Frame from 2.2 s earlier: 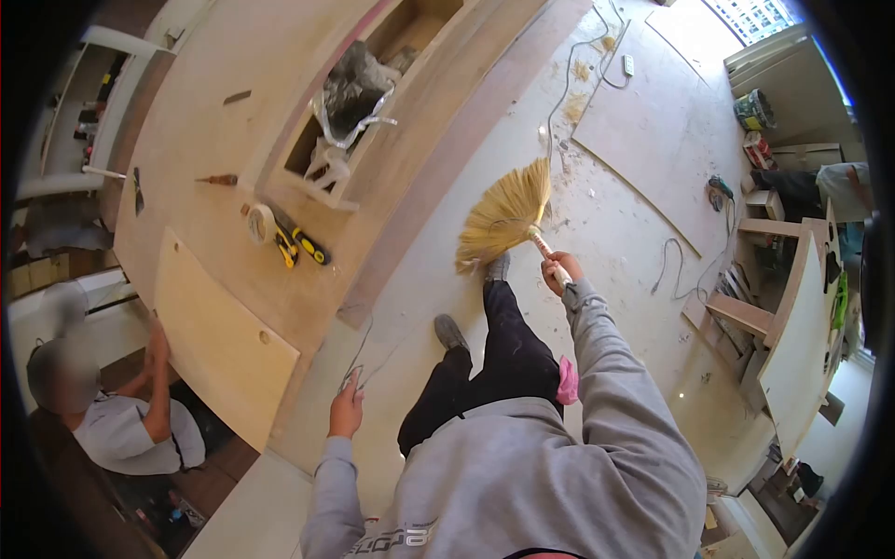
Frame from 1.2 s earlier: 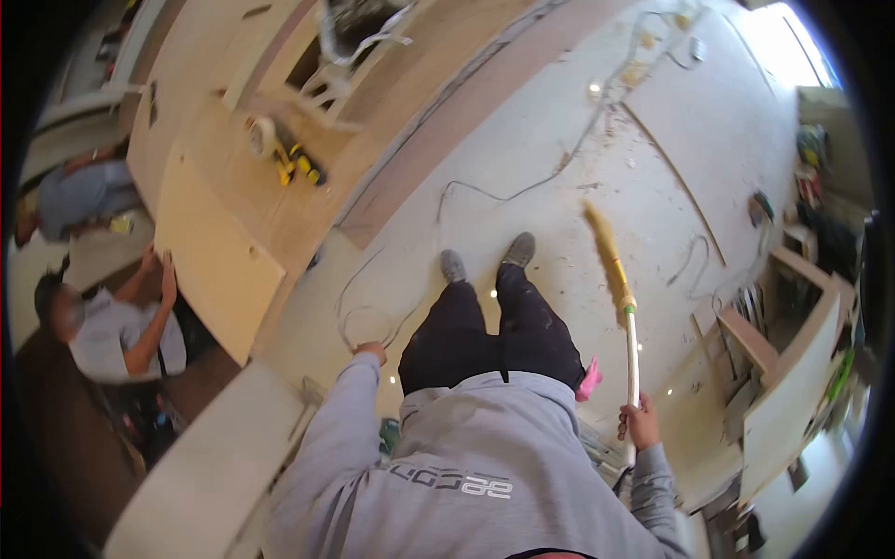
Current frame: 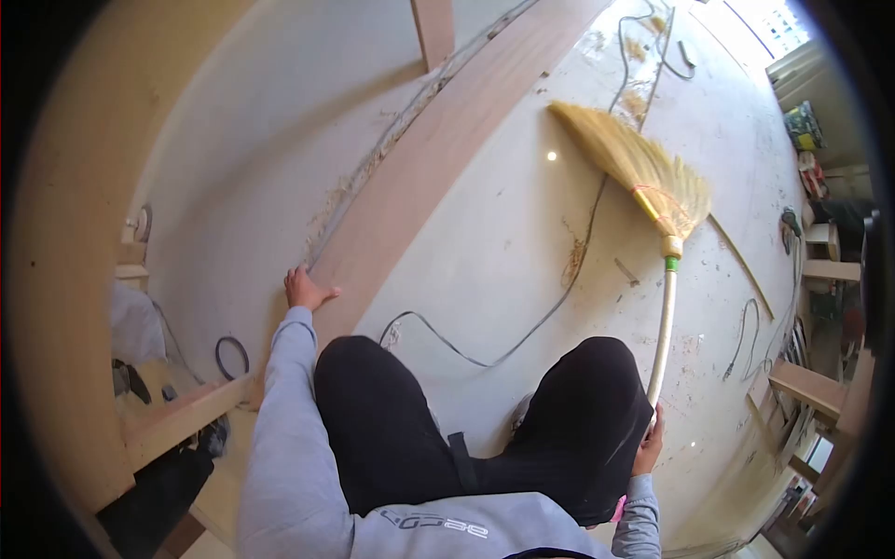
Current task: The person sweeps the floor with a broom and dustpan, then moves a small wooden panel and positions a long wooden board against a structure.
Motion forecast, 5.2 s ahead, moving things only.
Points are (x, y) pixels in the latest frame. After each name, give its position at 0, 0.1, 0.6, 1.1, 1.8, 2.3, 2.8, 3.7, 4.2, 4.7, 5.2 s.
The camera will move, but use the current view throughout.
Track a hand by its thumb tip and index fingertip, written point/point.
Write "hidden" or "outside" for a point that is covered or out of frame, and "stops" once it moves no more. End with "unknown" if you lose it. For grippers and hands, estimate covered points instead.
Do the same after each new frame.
straw broom with white handle: (673, 260) (675, 262) (674, 272) (674, 275) (710, 274) (733, 266) (767, 319) (823, 385) hidden hidden hidden
long plywood board: (431, 157) (434, 146) (458, 130) (473, 118) (521, 123) (504, 133) (479, 38) hidden hidden hidden hidden
left hand: (336, 293)/(304, 261) (336, 291)/(305, 261) (349, 291)/(314, 259) (354, 308)/(322, 284) (370, 322)/(358, 314) (351, 315)/(335, 309) (363, 350)/(359, 327) (503, 484)/(489, 446) unknown
right hand: (639, 426)/(665, 404) (645, 431)/(670, 409) (637, 441)/(661, 416) (634, 437)/(660, 416) (644, 436)/(671, 412) (668, 419)/(692, 397) (712, 518)/(738, 480) unknown

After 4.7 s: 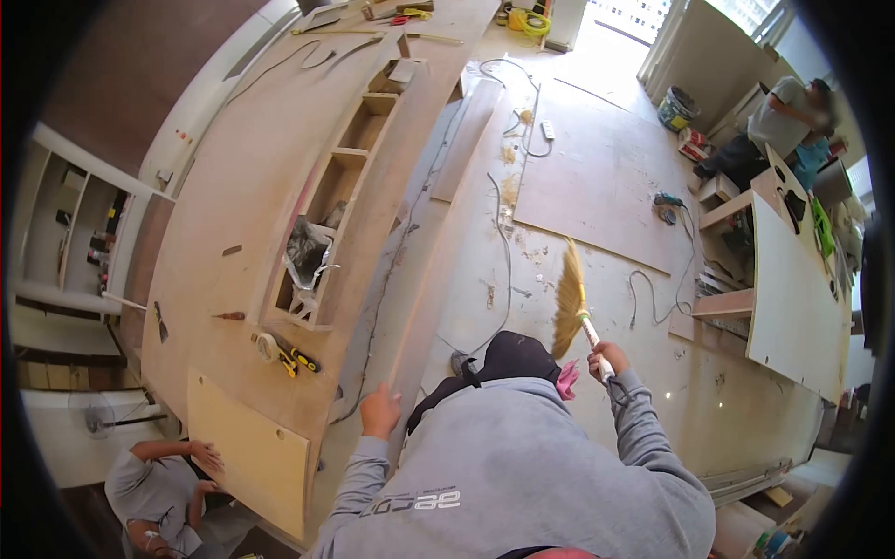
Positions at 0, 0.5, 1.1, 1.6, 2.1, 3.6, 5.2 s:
straw broom with white handle: (583, 316) (581, 235) (542, 203) (521, 224) (503, 243) (522, 134) (553, 94)
long plywood board: (441, 266) (452, 244) (464, 182) (474, 199) (482, 213) (544, 123) (610, 107)
left hand: (398, 398)/(385, 394) (398, 406)/(386, 404) (401, 371)/(378, 368) unknown
right hand: (593, 350)/(593, 349) (602, 228)/(590, 232) (504, 183)/(519, 185) unknown

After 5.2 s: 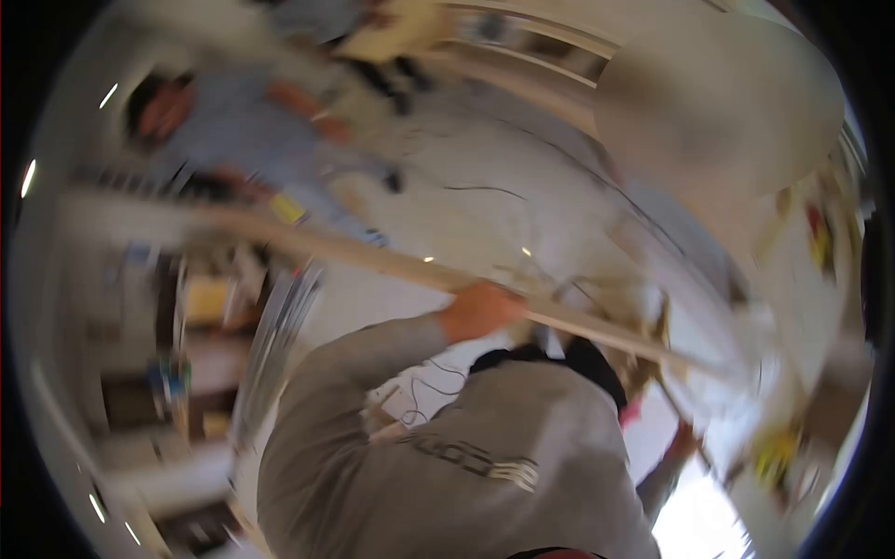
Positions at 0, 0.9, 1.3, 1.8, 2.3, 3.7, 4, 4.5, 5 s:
straw broom with white handle: (657, 373) (748, 424) (770, 365) (739, 274) (670, 230) (598, 170) (610, 197) (494, 140) (492, 141)
long plywood board: (482, 291) (561, 264) (553, 246) (547, 236) (532, 240) (522, 235) (520, 238) (514, 244) (510, 236)
left hand: (515, 314)/(509, 310) (565, 268)/(562, 267) (555, 250)/(553, 249) (550, 238)/(549, 239) (539, 242)/(541, 242) (555, 237)/(553, 238) (557, 239)/(555, 240) (553, 241)/(550, 242) (552, 231)/(548, 233)
right hand: (696, 431)/(696, 422) (791, 494)/(786, 477) unknown

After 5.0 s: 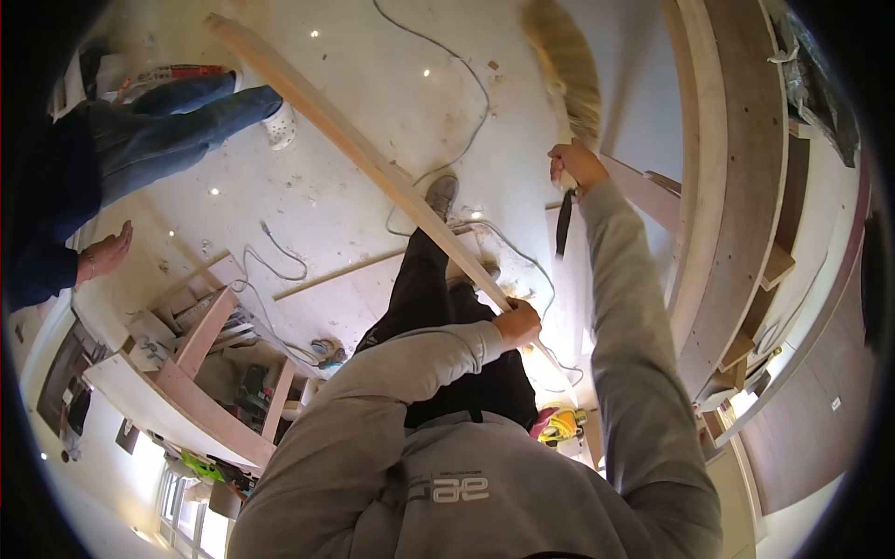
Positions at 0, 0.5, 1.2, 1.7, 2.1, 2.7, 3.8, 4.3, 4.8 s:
straw broom with white handle: (559, 95) (603, 78) (587, 23) outside outside (580, 18) (588, 255) (488, 38) (571, 48)
long plywood board: (461, 257) (461, 226) (448, 194) (448, 184) (448, 190) (455, 193) (490, 254) (436, 271) (443, 225)
left hand: (523, 324)/(516, 315) (527, 313)/(521, 304) (520, 296)/(515, 289) (520, 284)/(515, 277) (514, 272)/(509, 267) (525, 290)/(521, 283) (538, 331)/(536, 320) (497, 329)/(501, 318) (513, 320)/(508, 312)
right hand: (562, 154)/(560, 148) (568, 125)/(575, 115) (550, 50)/(552, 46) (574, 53)/(577, 48) (508, 35)/(502, 30) (562, 134)/(582, 106) (601, 295)/(600, 299) (474, 82)/(472, 87) (546, 195)/(562, 164)

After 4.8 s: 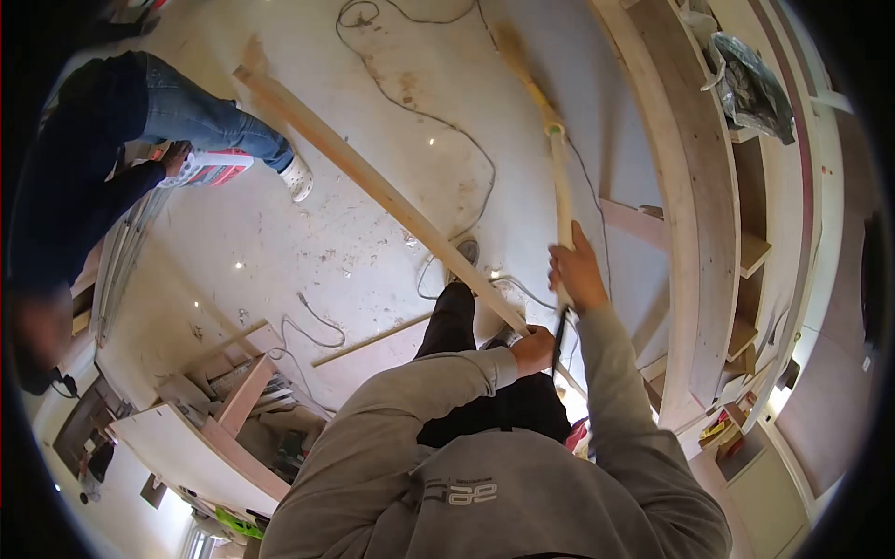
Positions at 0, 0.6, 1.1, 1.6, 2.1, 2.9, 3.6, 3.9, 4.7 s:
straw broom with white handle: (555, 129) (485, 82) (654, 345) (617, 293) (617, 291) (564, 419) (481, 404) (477, 400) (478, 380)
long plywood board: (475, 282) (472, 295) (515, 308) (535, 321) (540, 306) (550, 226) (589, 203) (586, 194) (592, 209)
left hand: (542, 353)/(537, 347) (532, 344)/(527, 340) (540, 335)/(537, 333) (542, 339)/(543, 335) (554, 327)/(552, 323) (548, 232)/(548, 226) (582, 181)/(587, 173) (577, 160)/(583, 153) (584, 150)/(589, 145)
right hand: (553, 247)/(562, 220) (526, 190)/(527, 166) (619, 443)/(635, 425) (588, 335)/(589, 327) (607, 440)/(626, 412) (465, 536)/(500, 526) (423, 410)/(429, 420) (423, 371)/(427, 388) (435, 341)/(437, 357)

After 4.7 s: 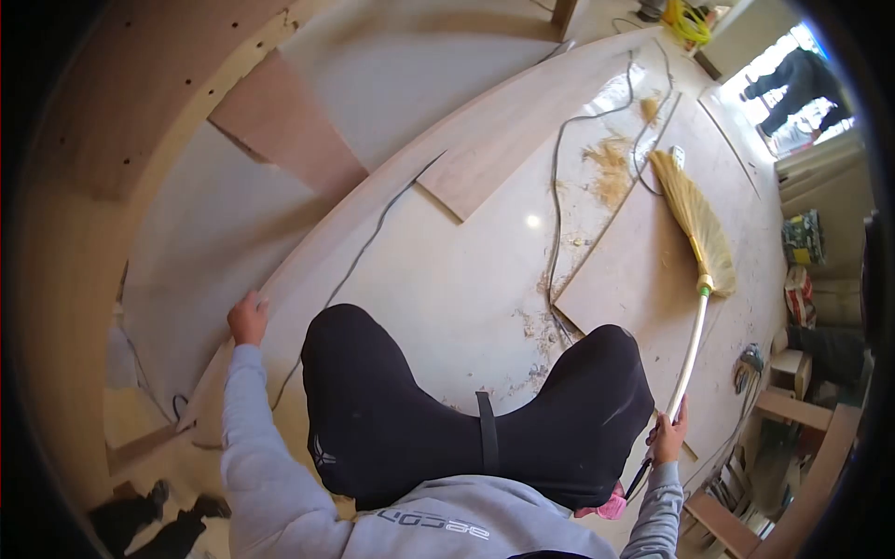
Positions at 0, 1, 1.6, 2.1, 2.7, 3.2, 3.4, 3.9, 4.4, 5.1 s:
straw broom with white handle: (705, 288) (699, 289) (702, 290) (705, 291) (676, 295) stops
long plywood board: (350, 224) (364, 201) (365, 205) (389, 198) (367, 197) (374, 199) (369, 205) (366, 212) (354, 221) (329, 249)
left hand: (268, 301)/(256, 298) (278, 285)/(259, 291) (270, 316)/(251, 321) (284, 335)/(265, 338) (269, 313)/(250, 312) (274, 318)/(254, 320) (276, 321)/(258, 326) (284, 327)/(267, 335) (279, 327)/(263, 333) (277, 318)/(257, 322)
right hand: (664, 415)/(687, 395) (646, 400)/(668, 385) (648, 405)/(671, 387) (650, 410)/(672, 390) (603, 391)/(617, 390) (398, 142)/(443, 147) (371, 162)/(419, 172) (385, 180)/(404, 177) (369, 171)/(387, 173) (374, 166)/(390, 158)

